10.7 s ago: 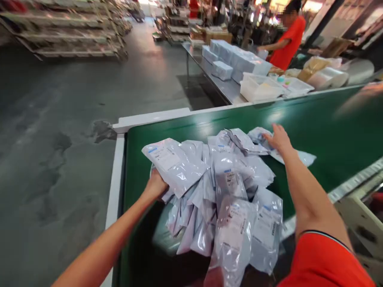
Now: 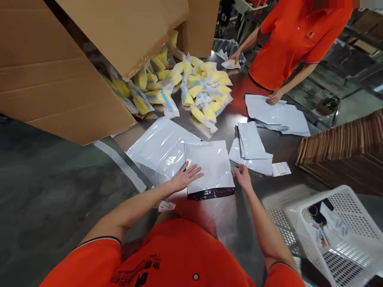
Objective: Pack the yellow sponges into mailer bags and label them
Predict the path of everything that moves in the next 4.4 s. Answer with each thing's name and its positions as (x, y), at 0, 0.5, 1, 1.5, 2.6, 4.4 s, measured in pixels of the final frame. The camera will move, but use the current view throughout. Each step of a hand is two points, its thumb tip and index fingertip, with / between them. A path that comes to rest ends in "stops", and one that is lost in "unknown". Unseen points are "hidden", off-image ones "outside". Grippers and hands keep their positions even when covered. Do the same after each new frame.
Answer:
grey mailer bag: (208, 167) (209, 185) (214, 190) (216, 191) (220, 185) (222, 182)
left hand: (190, 177)/(203, 174) (184, 194)/(196, 192) (190, 193)/(193, 192) (197, 179)/(191, 185) (211, 183)/(213, 177) (224, 195)/(227, 179)
right hand: (233, 169)/(236, 165) (233, 203)/(228, 195) (231, 214)/(229, 210) (232, 202)/(236, 211) (216, 171)/(214, 170) unknown

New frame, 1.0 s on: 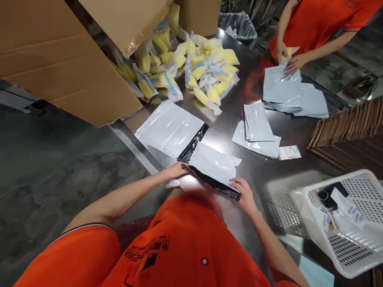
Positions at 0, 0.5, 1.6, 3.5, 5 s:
grey mailer bag: (214, 167) (216, 168) (219, 160) (223, 158) (238, 121)
left hand: (191, 170)/(194, 170) (198, 158)/(193, 164) (212, 163)/(214, 158) (225, 174)/(228, 160) (229, 141)/(234, 134)
right hand: (230, 190)/(228, 187) (232, 181)/(236, 189) (217, 151)/(216, 151) unknown

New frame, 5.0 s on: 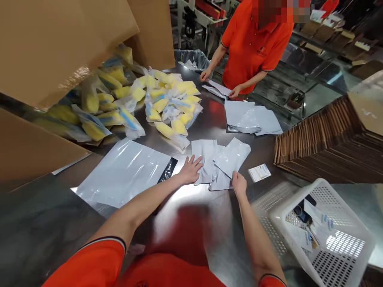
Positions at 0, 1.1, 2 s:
grey mailer bag: (205, 158) (186, 157) hidden
folded grey mailer bag: (232, 156) (228, 180) hidden
white backing paper scrap: hidden (176, 221) outside
left hand: (201, 176)/(205, 167) (178, 223)/(179, 209) outside
right hand: (235, 172)/(232, 179) (180, 207)/(183, 213) (148, 245)/(156, 234)

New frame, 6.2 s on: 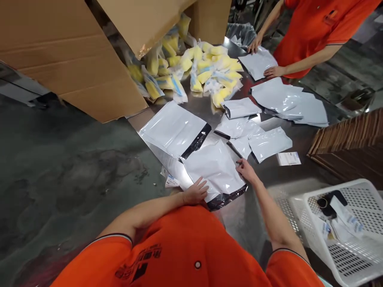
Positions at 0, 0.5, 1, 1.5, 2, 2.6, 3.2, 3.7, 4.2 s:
left hand: (204, 197)/(205, 195) (191, 172)/(192, 176) (194, 166)/(192, 171) (194, 167)/(194, 171) (187, 171)/(187, 172) (203, 157)/(203, 160) (202, 158)/(202, 159) (216, 181)/(216, 168) (218, 184)/(220, 166)
right hand: (238, 163)/(239, 161) (239, 185)/(237, 185) (229, 191)/(233, 202) (214, 167)/(217, 160) (208, 160)/(210, 166) (206, 158)/(205, 159) (204, 155)/(204, 159) (207, 149)/(208, 154) unknown

